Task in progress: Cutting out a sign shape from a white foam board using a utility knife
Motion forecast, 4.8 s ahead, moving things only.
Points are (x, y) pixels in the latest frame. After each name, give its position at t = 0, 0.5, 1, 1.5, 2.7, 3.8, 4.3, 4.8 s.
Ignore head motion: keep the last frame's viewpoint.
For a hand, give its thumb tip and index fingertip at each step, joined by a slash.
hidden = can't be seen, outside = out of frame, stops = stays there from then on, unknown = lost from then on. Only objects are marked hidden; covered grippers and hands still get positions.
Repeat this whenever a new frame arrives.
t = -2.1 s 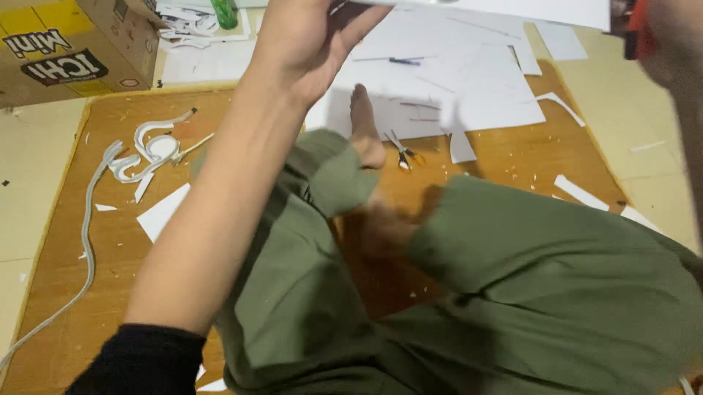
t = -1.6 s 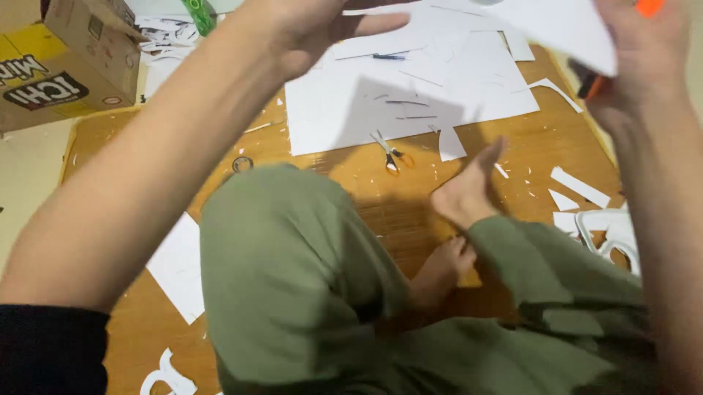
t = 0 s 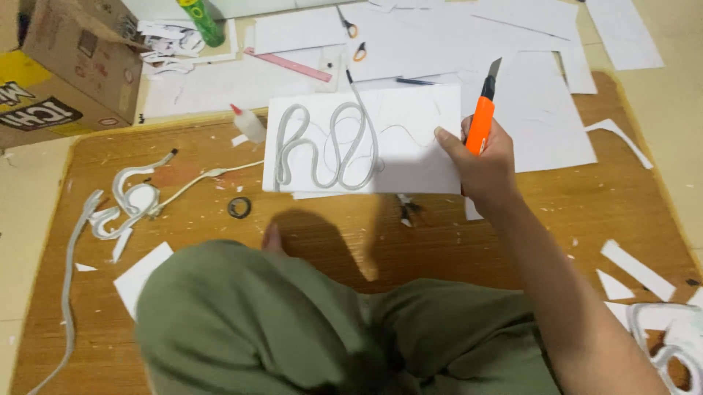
white foam board with looped neon strip: (362, 140) (355, 161) (346, 148) (333, 150) (333, 149) (323, 141) (330, 149) (335, 150)
orange utility knife: (480, 123) (431, 156) (408, 155) (423, 141) (355, 146) (441, 111) (355, 146) (363, 139)
curved triangular foam scrap: (475, 191) (475, 191) (475, 191) (475, 191) (475, 191) (490, 178) (478, 199) (478, 199)
angular foam scrap with pen marks: hidden (437, 101) (437, 101) (437, 101) (437, 101) (453, 113) (458, 136) (458, 136)
right hand: (445, 133)/(467, 140) (407, 159)/(422, 165) (394, 154)/(401, 164) (409, 145)/(423, 148) (355, 152)/(361, 155) (445, 104)/(440, 105) (357, 151)/(361, 156) (361, 144)/(366, 144)

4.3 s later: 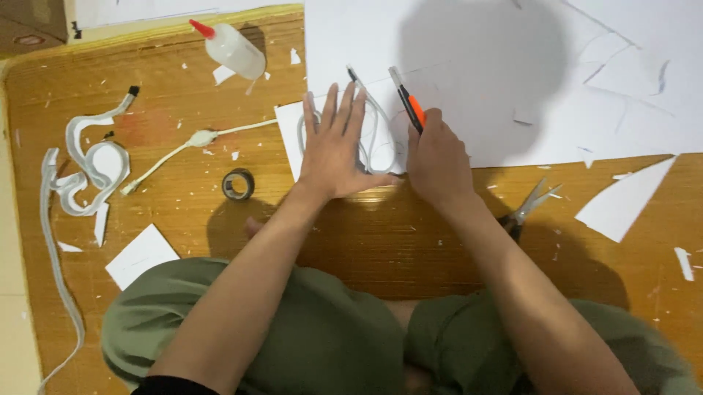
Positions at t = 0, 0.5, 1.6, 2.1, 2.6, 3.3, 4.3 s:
white foam board with looped neon strip: (373, 126) (382, 121) (390, 128) (388, 126) (400, 120) (411, 116) (411, 116)
orange utility knife: (416, 113) (431, 105) (473, 99) (472, 98) (440, 106) (428, 103) (425, 99)
white USB cable with switch: (202, 138) (202, 138) (202, 138) (196, 169) (208, 167) stops
left hand: (402, 179)/(366, 91) (394, 177)/(384, 85) (342, 97)/(317, 71) (274, 141)/(250, 121) (411, 148)/(390, 81) (419, 136)/(398, 82) (419, 132)/(410, 86)
right hand: (418, 127)/(424, 127) (427, 120)/(437, 114) (469, 107)/(472, 107) (467, 107)/(469, 109) (437, 118)/(451, 103) (426, 128)/(437, 102) (429, 136)/(437, 98)

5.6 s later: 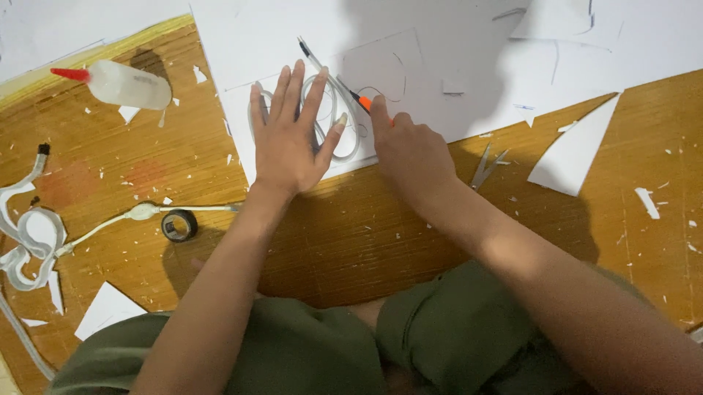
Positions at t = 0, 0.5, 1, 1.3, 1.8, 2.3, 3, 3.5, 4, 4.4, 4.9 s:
orange utility knife: (368, 106) (376, 127) (381, 152) (386, 169) (390, 176) (391, 180) (393, 188) (406, 205) (419, 193) (391, 229) (390, 223)
left hand: (341, 124)/(321, 72) (365, 165)/(323, 72) (359, 164)/(322, 73) (364, 166)/(321, 75) (359, 165)/(323, 80) (361, 161)/(322, 81) (358, 162)/(321, 84) (360, 166)/(321, 82) (358, 169)/(320, 80) (357, 179)/(315, 67) (368, 181)/(311, 59)
right hand: (392, 147)/(383, 97) (386, 165)/(390, 141) (389, 186)/(397, 164) (389, 197)/(402, 182) (393, 199)/(407, 186) (396, 201)/(407, 187) (398, 214)/(411, 199) (408, 224)/(421, 213) (420, 204)/(418, 230) (399, 254)/(398, 203) (420, 83)/(425, 104)

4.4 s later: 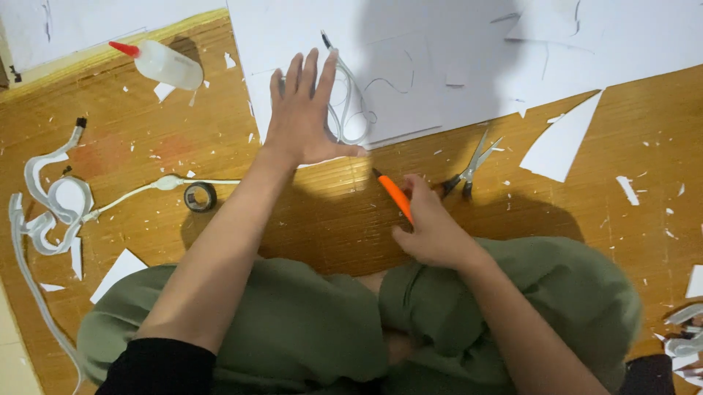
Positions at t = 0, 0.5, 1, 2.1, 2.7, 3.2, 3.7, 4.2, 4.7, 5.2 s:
white foam board with looped neon strip: (346, 101) (356, 92) (332, 98) (348, 101) (331, 70) (282, 60) (212, 46) (293, 66) (335, 85) (348, 87)
rectangular foam offcut with pen line: hidden hidden hidden hidden (387, 84) (394, 85) (450, 69) (428, 76) stops
left hand: (367, 158)/(335, 56) (378, 155)/(334, 42) (385, 160)/(328, 25) (375, 154)/(326, 50) (331, 100)/(364, 112) (289, 77)/(304, 77) (228, 63)/(235, 51) (289, 80)/(309, 71) (324, 89)/(349, 92) (333, 92)/(357, 92)
right hand: (404, 224)/(404, 178) (425, 67)/(429, 88) (391, 75)/(371, 101) (422, 69)/(421, 96) (411, 65)/(393, 93) (416, 62)/(410, 89) (463, 52)/(454, 83) (432, 39)/(421, 54) (410, 40)/(395, 68) (429, 41)/(413, 72)

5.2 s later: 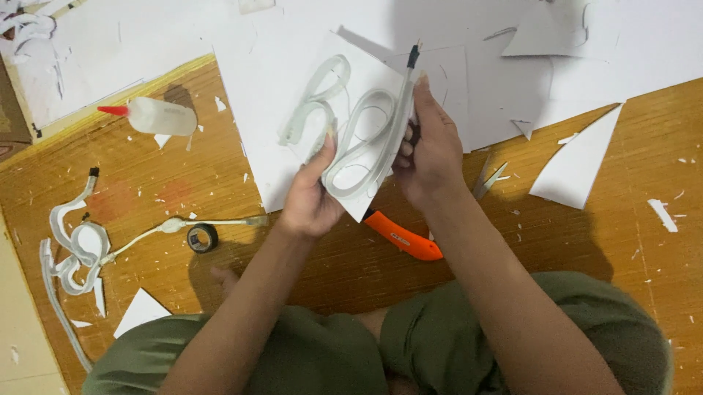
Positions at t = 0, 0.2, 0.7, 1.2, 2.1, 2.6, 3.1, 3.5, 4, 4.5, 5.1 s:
white foam board with looped neon strip: (346, 123) (365, 137) (361, 144) (334, 123) (311, 132) (309, 126) (309, 131) (305, 149) (304, 154) (302, 151) (306, 148)
orange utility knife: (401, 237) (401, 237) (401, 237) (401, 237) (387, 233) (377, 180) (365, 139) (374, 112) (367, 118) (364, 124) (351, 125)
left hand: (326, 137)/(355, 130) (342, 138)/(377, 144) (349, 149)/(367, 147) (345, 142)/(348, 166) (301, 144)/(293, 136) (282, 141)/(251, 107) (363, 173)/(309, 101) (346, 204)/(345, 151) (334, 214)/(321, 111) (358, 167)/(315, 110) (332, 147)/(319, 110)
right hand: (426, 80)/(411, 116) (434, 82)/(411, 119) (417, 94)/(403, 109) (417, 118)/(414, 137) (407, 242)/(412, 229) (373, 213)/(386, 201) (382, 143)/(375, 156) (392, 122)/(388, 146) (387, 129)/(387, 149) (372, 149)/(386, 144) (360, 148)/(374, 144)

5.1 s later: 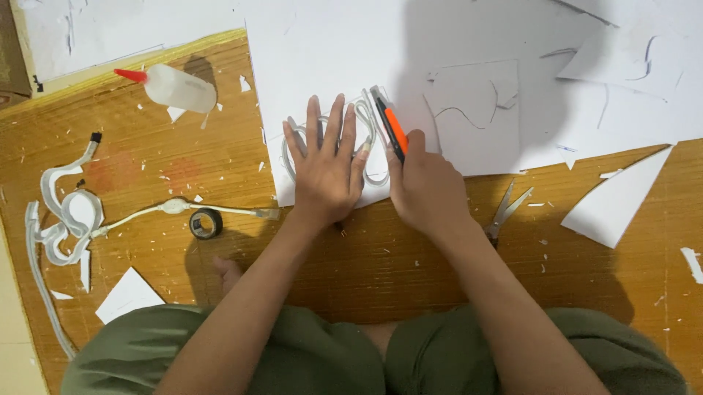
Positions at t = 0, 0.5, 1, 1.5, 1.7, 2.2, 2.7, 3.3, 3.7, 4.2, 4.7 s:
orange utility knife: (394, 129) (389, 133) (389, 130) (388, 131) (388, 133) (400, 156) (412, 193) (418, 220) (422, 228) (425, 237) (468, 186)
left hand: (365, 149)/(355, 107) (363, 148)/(356, 108) (364, 148)/(359, 113) (364, 146)/(361, 116) (363, 145)/(360, 116) (363, 146)/(361, 118) (361, 149)/(357, 119) (360, 148)/(355, 119) (363, 148)/(360, 119) (363, 146)/(359, 118) (365, 146)/(365, 122)
right hand: (396, 154)/(408, 151) (393, 158)/(407, 153) (391, 158)/(406, 151) (391, 161)/(401, 154) (394, 164)/(404, 159) (413, 189)/(418, 178) (414, 219)/(430, 213) (426, 252)/(439, 237) (422, 257)/(443, 241) (425, 264)/(444, 255) (462, 187)/(471, 230)

